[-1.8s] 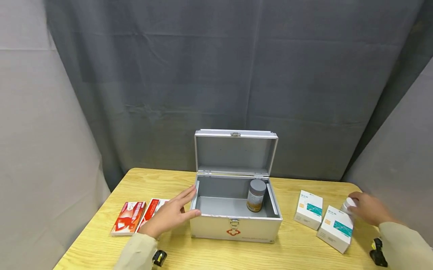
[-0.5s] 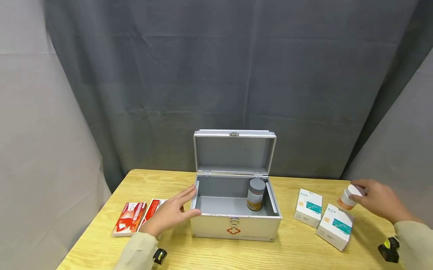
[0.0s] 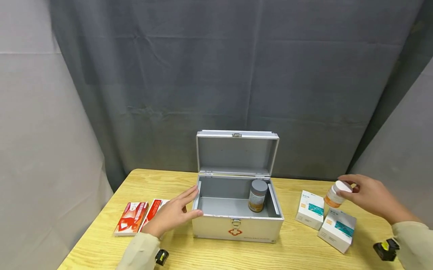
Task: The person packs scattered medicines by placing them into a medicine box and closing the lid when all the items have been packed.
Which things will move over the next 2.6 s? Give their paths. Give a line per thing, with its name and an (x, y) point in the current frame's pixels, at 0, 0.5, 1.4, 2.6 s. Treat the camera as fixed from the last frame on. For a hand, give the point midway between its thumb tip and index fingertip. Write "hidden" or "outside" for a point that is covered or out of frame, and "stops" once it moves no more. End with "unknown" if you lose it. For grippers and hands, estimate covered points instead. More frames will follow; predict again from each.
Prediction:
white pill bottle with orange label: (337, 194) (323, 193) (300, 192) (261, 198)
right hand: (339, 186) (323, 183) (300, 182) (270, 189)

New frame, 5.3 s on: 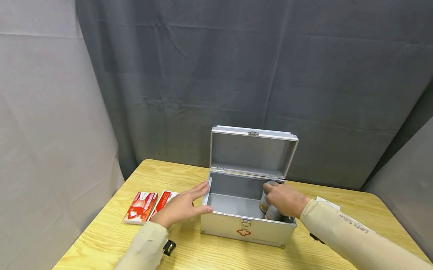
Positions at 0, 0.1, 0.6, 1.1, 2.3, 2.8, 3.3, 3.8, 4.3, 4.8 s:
white and teal medicine carton: (328, 205) (328, 205) (328, 205) (328, 205) (328, 205) (328, 205) (330, 216) (331, 217) (336, 218) (340, 217)
right hand: (278, 203) (278, 204) (272, 204) (305, 187) (342, 222) (327, 210) (329, 212) (326, 208) (330, 207) (329, 206)

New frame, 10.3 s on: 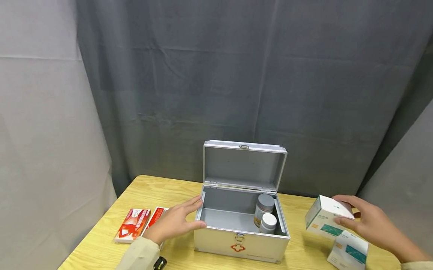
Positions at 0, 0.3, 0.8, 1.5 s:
white and teal medicine carton: (329, 217) (318, 203) (293, 198) (258, 200)
right hand: (333, 206) (325, 195) (297, 189) (264, 191)

